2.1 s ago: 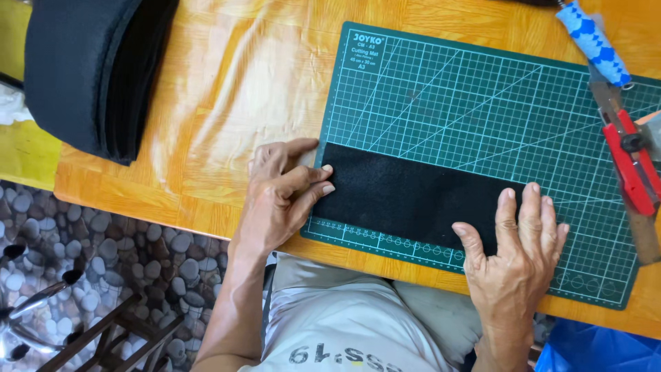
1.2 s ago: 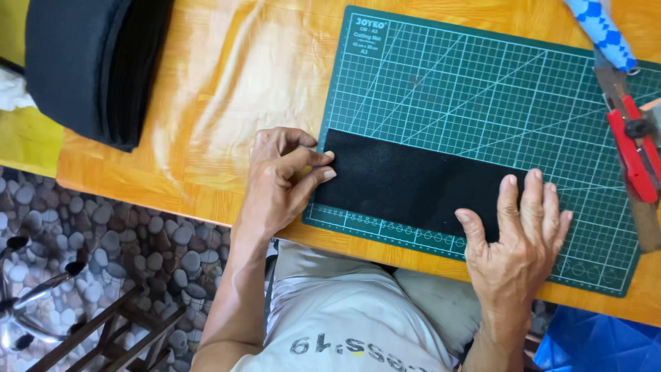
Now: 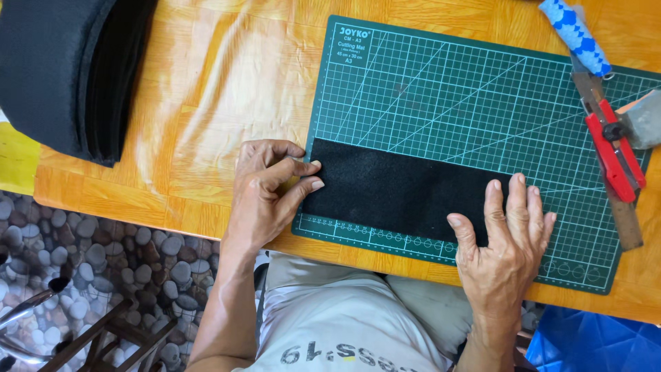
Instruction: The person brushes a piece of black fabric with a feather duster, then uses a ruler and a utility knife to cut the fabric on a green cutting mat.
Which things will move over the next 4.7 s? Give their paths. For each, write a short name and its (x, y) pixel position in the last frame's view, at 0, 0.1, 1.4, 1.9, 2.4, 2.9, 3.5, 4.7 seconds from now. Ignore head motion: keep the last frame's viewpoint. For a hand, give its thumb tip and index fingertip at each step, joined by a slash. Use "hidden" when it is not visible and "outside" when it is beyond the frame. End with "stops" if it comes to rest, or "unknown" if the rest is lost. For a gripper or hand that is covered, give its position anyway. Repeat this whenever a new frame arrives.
right hand: (451, 216)/(490, 183) (451, 216)/(491, 182) (457, 213)/(492, 183) (370, 225)/(390, 171) (353, 207)/(371, 158) (426, 211)/(462, 167) (439, 219)/(482, 181) (439, 221)/(480, 185)

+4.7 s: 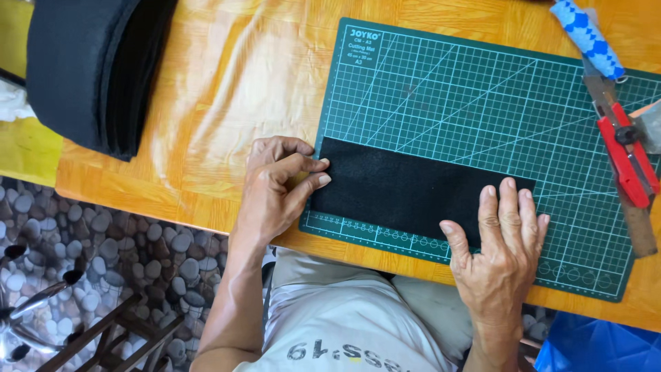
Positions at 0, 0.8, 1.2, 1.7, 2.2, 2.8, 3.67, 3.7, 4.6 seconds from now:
feather duster with blue handle: (587, 37) (587, 37) (587, 37) (587, 37) (587, 37) (587, 37) outside outside outside
steel ruler: (637, 222) (637, 222) (637, 222) (637, 222) (637, 222) (637, 222) (637, 222) (637, 222) (627, 145)
red utility knife: (622, 143) (622, 143) (622, 143) (622, 143) (622, 143) (629, 131) (564, 139) (564, 139) (585, 139)
left hand: (327, 176)/(326, 166) (329, 174)/(328, 164) (387, 181)/(393, 165) (474, 199)/(495, 191) (482, 206)/(505, 184) (484, 207)/(506, 185) (483, 207)/(500, 187) (483, 207)/(500, 186) (489, 214)/(509, 192)
right hand: (444, 223)/(486, 187) (444, 219)/(487, 184) (445, 219)/(491, 186) (447, 218)/(496, 186) (499, 223)/(528, 183) (638, 156)/(641, 149) (617, 15)/outside (628, 8)/outside (564, 145)/(584, 125)

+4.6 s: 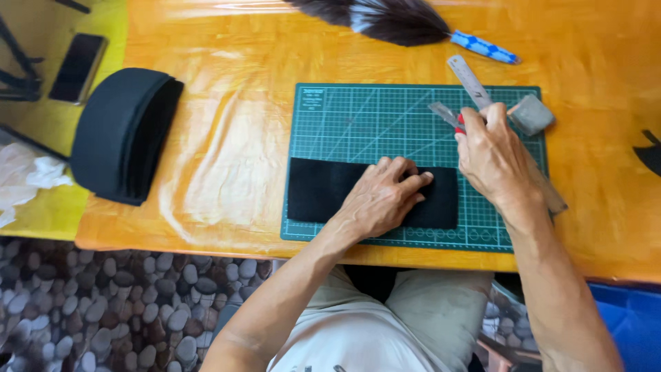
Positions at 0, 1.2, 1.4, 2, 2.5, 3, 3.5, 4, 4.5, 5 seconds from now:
steel ruler: (501, 129) (441, 172) (419, 173) (419, 175) (418, 174) (425, 174) stops
red utility knife: (462, 126) (476, 229) (443, 229) (455, 213) (462, 209) (508, 178) (520, 195) stops
left hand: (422, 196)/(430, 176) (415, 194)/(418, 150) (408, 185)/(424, 157) (427, 201)/(429, 167) (429, 207)/(430, 165) (434, 205)/(434, 164) stops
right hand: (459, 138)/(465, 121) (448, 232)/(462, 237) (416, 229)/(431, 222) (427, 219)/(445, 190) (434, 217)/(453, 189) (495, 190)/(522, 155) (449, 229)/(459, 211) (424, 260)/(437, 245) (424, 259)/(438, 244) (420, 267)/(439, 248)

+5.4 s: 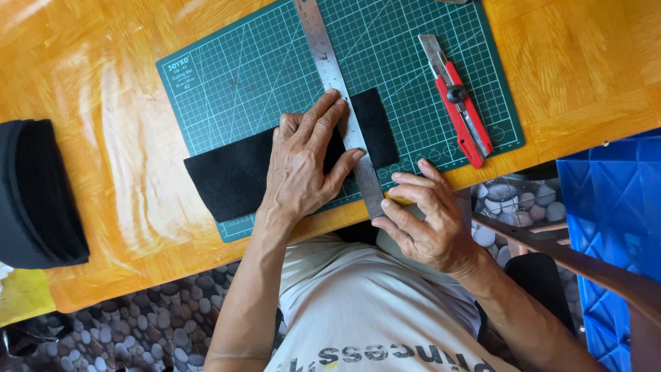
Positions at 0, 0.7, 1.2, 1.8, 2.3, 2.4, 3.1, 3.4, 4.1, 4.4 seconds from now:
left hand: (365, 150)/(345, 100) (364, 151)/(346, 100) (366, 152)/(345, 100) (367, 152)/(346, 100) (364, 152)/(346, 101) (364, 152)/(346, 101) (365, 151)/(346, 101) (366, 151)/(347, 102) (364, 171)/(347, 105) (364, 173)/(345, 113)

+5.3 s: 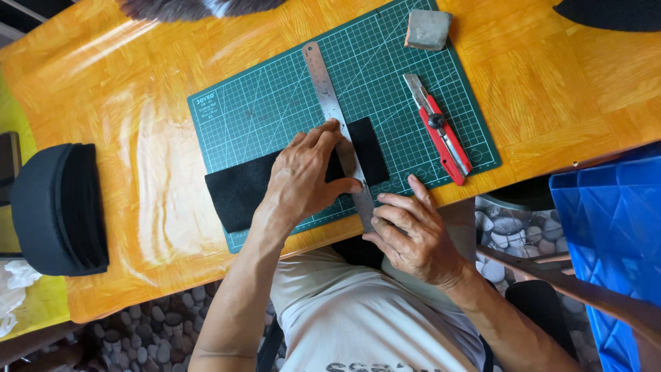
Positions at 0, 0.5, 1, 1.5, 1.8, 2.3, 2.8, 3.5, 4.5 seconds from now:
red utility knife: (437, 128) (437, 128) (437, 128) (437, 128) (437, 128) (437, 128) (437, 128) (430, 109) (459, 44)
right hand: (360, 231)/(371, 222) (359, 231)/(371, 221) (359, 230)/(371, 221) (358, 229)/(372, 220) (358, 230)/(371, 220) (357, 232)/(369, 220) (358, 231)/(370, 222) (421, 121)/(437, 88) (449, 72)/(436, 40)

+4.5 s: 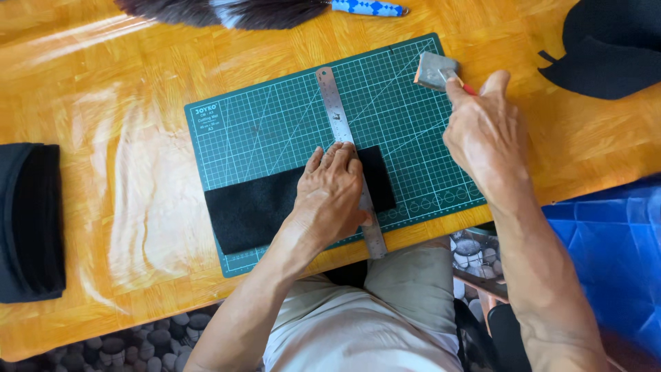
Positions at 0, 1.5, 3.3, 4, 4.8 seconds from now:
red utility knife: (468, 90) (525, 168) hidden (506, 185) (386, 190)
gray sharpening stone: (436, 71) (476, 154) (544, 132) stops
left hand: (370, 226)/(356, 156) (368, 225)/(356, 158) (373, 202)/(365, 169) (372, 227)/(358, 160) (371, 227)/(356, 168)
right hand: (460, 114)/(447, 84) (513, 188)/(500, 148) (561, 155)/(572, 132) (494, 186)/(531, 134) (379, 196)/(379, 153)

